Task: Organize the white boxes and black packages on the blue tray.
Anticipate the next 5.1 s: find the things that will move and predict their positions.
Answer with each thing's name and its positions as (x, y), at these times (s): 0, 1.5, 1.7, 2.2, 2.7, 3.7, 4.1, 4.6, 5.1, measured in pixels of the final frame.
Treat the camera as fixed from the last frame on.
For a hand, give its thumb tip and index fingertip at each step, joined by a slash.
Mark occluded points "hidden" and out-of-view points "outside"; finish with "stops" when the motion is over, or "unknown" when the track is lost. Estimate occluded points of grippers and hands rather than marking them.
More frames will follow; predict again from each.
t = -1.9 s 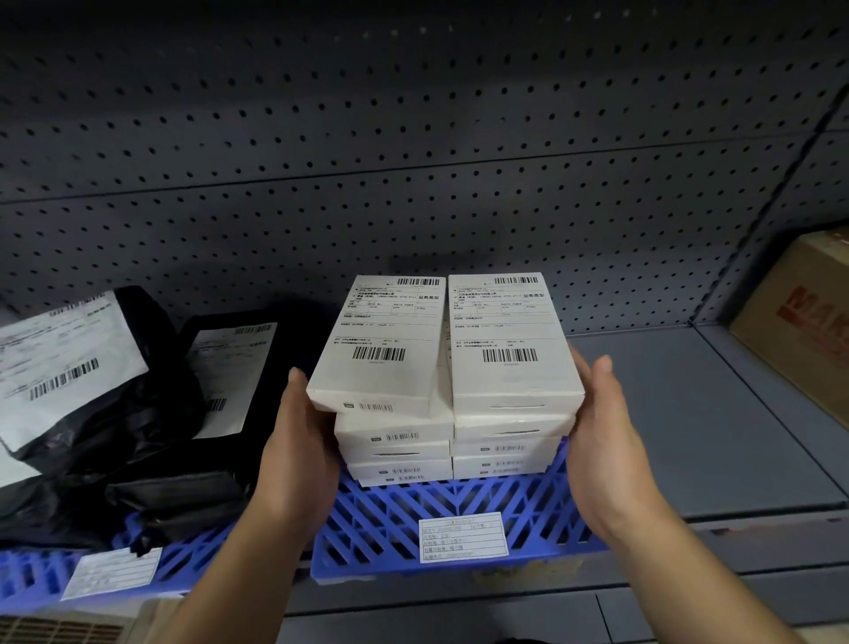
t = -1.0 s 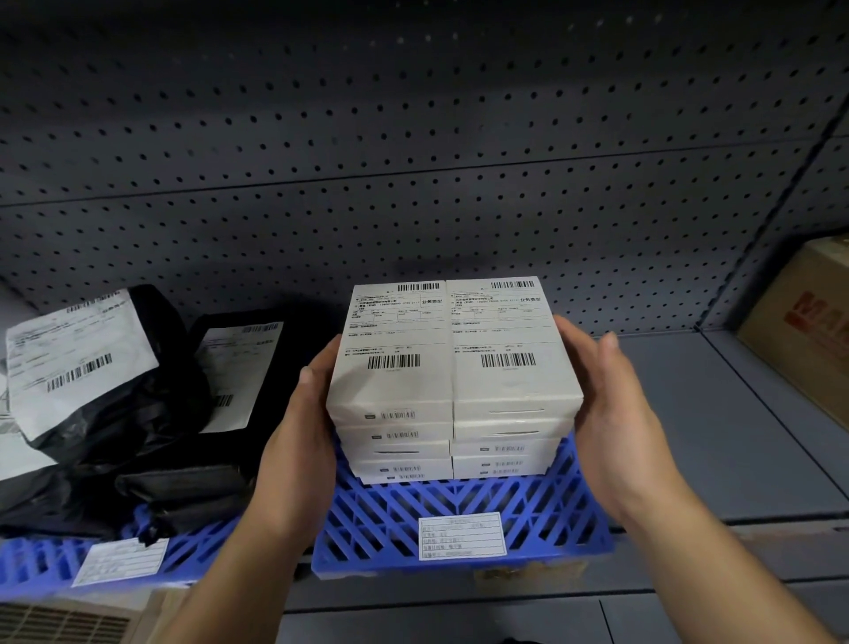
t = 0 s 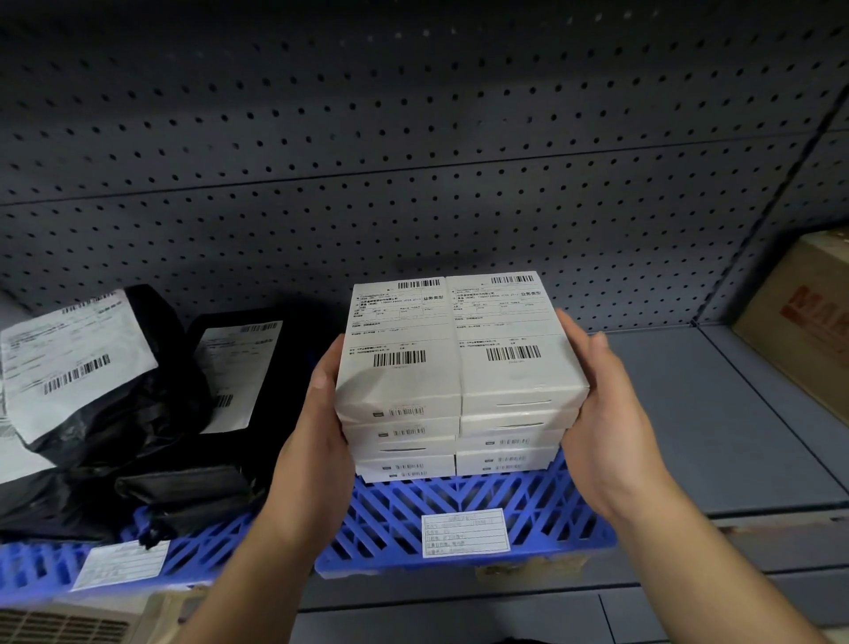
black package with white label: (42, 487) (42, 487) (42, 487) (42, 487) (42, 487) (42, 487) (42, 487) (42, 487) (33, 454)
flat black package with white label: (227, 414) (227, 414) (227, 414) (227, 414) (227, 414) (227, 414) (227, 414) (227, 414) (222, 440)
left hand: (333, 369)/(365, 332) (292, 413)/(326, 368) (282, 448)/(323, 394) (256, 587)/(298, 509) outside outside outside outside outside/(19, 401)
right hand: (591, 334)/(546, 308) (624, 419)/(589, 377) (630, 463)/(595, 409) (654, 603)/(585, 512) outside (201, 620)/(192, 552) (272, 441)/(255, 401) (252, 364)/(258, 346) (258, 369)/(246, 366)

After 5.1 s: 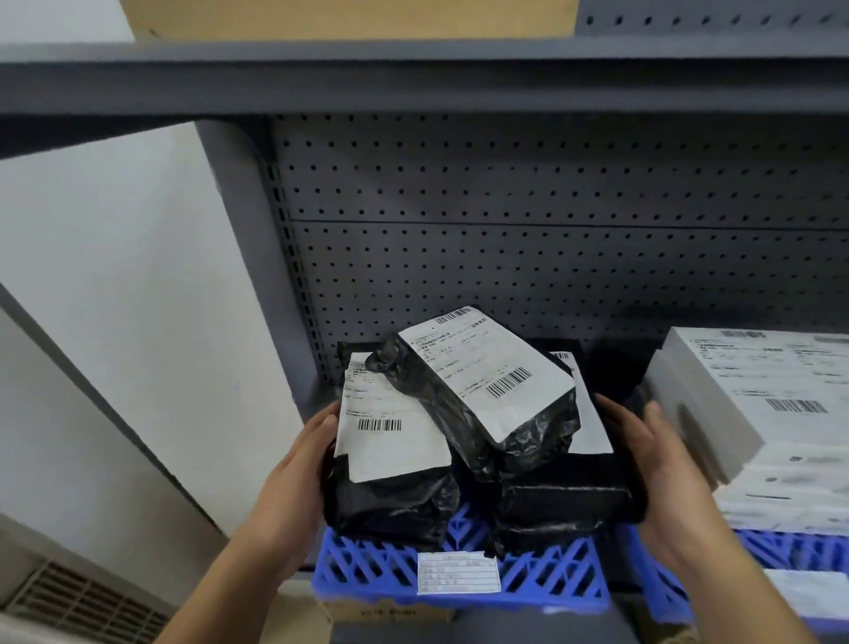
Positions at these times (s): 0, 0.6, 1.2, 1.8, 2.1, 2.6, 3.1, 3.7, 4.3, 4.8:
black package with white label: (483, 388) (483, 388) (483, 388) (483, 388) (483, 388) (483, 388) (483, 388) (485, 385) (520, 381) (535, 386)
black package with white label: (390, 451) (404, 452) (406, 448) (405, 447) (404, 447) (403, 446) (408, 436) stops
flat black package with white label: (560, 462) (545, 468) (531, 469) (534, 469) (534, 470) (535, 472) (550, 485) stops
left hand: (335, 416)/(358, 399) (352, 426)/(372, 407) (363, 415)/(392, 411) (359, 417)/(393, 415) (357, 419)/(390, 414) (349, 401)/(383, 409) (357, 378)/(371, 346) (453, 417)/(453, 365) (483, 387)/(473, 338) (496, 391)/(487, 338)
right hand: (643, 399)/(583, 393) (623, 414)/(568, 401) (597, 418)/(546, 408) (605, 416)/(559, 403) (612, 412)/(561, 403) (612, 404)/(564, 399) (652, 368)/(591, 342) (596, 345)/(543, 329) (638, 370)/(588, 343) (642, 375)/(595, 350)

